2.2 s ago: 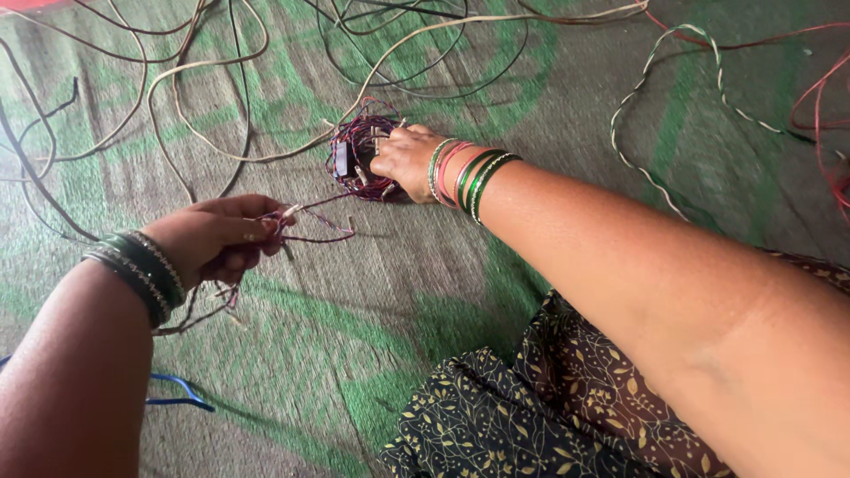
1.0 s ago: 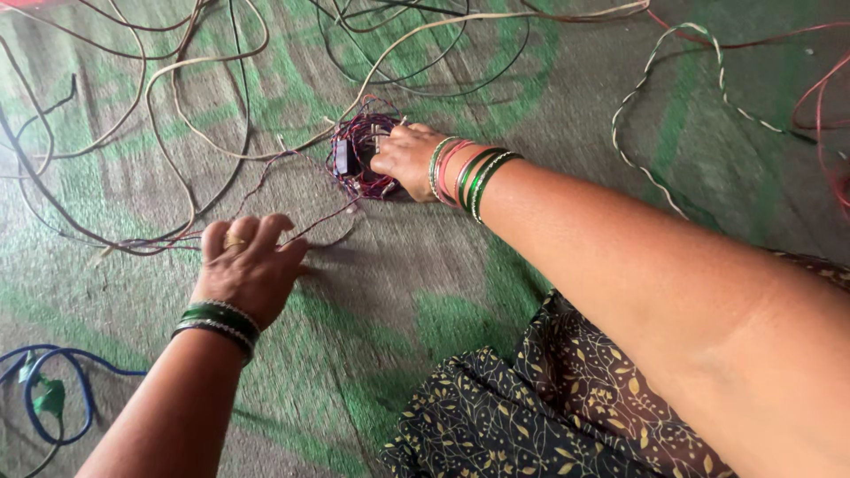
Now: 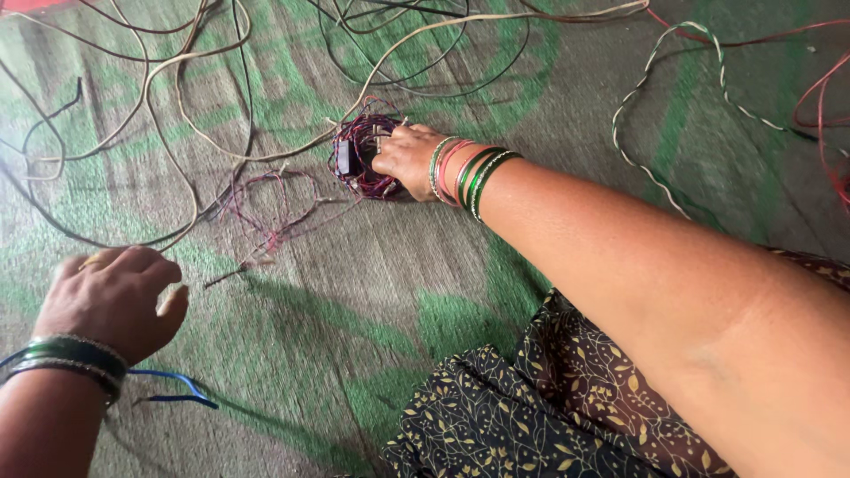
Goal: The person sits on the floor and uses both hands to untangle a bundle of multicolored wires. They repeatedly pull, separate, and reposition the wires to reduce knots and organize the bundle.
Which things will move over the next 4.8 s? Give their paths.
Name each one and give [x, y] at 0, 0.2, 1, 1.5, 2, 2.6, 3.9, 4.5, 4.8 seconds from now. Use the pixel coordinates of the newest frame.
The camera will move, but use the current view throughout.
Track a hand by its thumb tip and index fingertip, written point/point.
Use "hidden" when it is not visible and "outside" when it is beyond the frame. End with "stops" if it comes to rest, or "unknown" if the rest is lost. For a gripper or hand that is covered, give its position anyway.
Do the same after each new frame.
purple multicolored wire bundle: [364, 159] [365, 160] [366, 160] [365, 157] [365, 160] [363, 159] [363, 158] [362, 158] [375, 142]
left hand: [182, 294]/[170, 277] [254, 276]/[216, 243] [152, 308]/[129, 311] [105, 332]/[65, 326] [170, 270]/[133, 248] [284, 251]/[258, 248] [260, 249]/[257, 231] [264, 240]/[251, 222] [265, 231]/[254, 213]
right hand: [414, 180]/[389, 173] [414, 180]/[391, 173] [416, 179]/[393, 171] [413, 176]/[390, 169] [415, 178]/[392, 172] [409, 179]/[386, 171] [412, 179]/[389, 173] [407, 169]/[377, 162] [304, 164]/[292, 173]

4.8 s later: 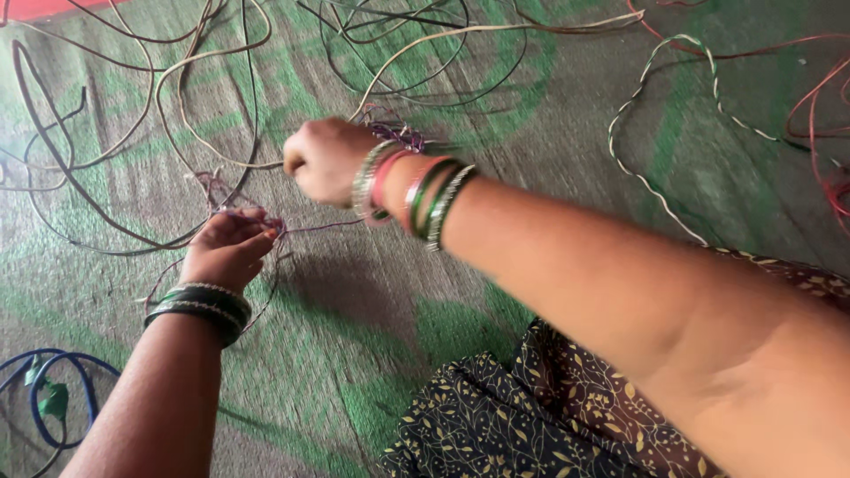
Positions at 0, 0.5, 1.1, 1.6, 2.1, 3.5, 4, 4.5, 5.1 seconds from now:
purple multicolored wire bundle: [379, 146] [370, 146] [371, 147] [375, 144] [374, 143] [373, 145] [377, 139] [260, 207] [377, 140]
left hand: [269, 235]/[258, 217] [278, 214]/[274, 210] [260, 218]/[263, 231] [260, 230]/[261, 223] [255, 232]/[254, 210] [252, 250]/[222, 221] [241, 237]/[219, 209] [239, 250]/[214, 224] [249, 224]/[263, 221]
right hand: [308, 168]/[296, 177] [285, 198]/[283, 177] [261, 199]/[237, 180] [256, 145]/[245, 125] [280, 181]/[243, 144] [253, 150]/[259, 163] [278, 80]/[268, 95] [267, 12]/[254, 26] [214, 70]/[199, 99]

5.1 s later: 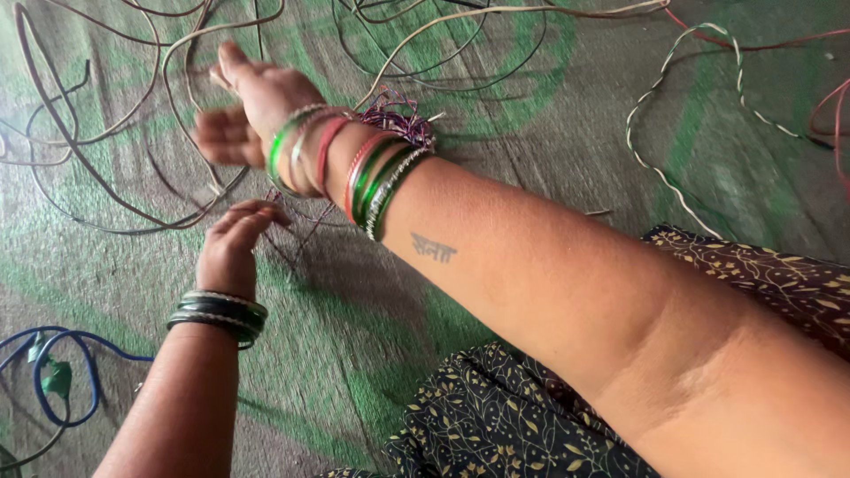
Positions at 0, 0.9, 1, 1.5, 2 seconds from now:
purple multicolored wire bundle: [393, 126] [386, 149] stops
left hand: [262, 210]/[276, 207] [58, 226]/[86, 243] [55, 222]/[82, 241] [160, 251]/[146, 256] [290, 247]/[285, 225]
right hand: [230, 50]/[214, 80] [331, 247]/[316, 241] [339, 238]/[319, 248] [327, 239]/[302, 245] [316, 229]/[300, 231]

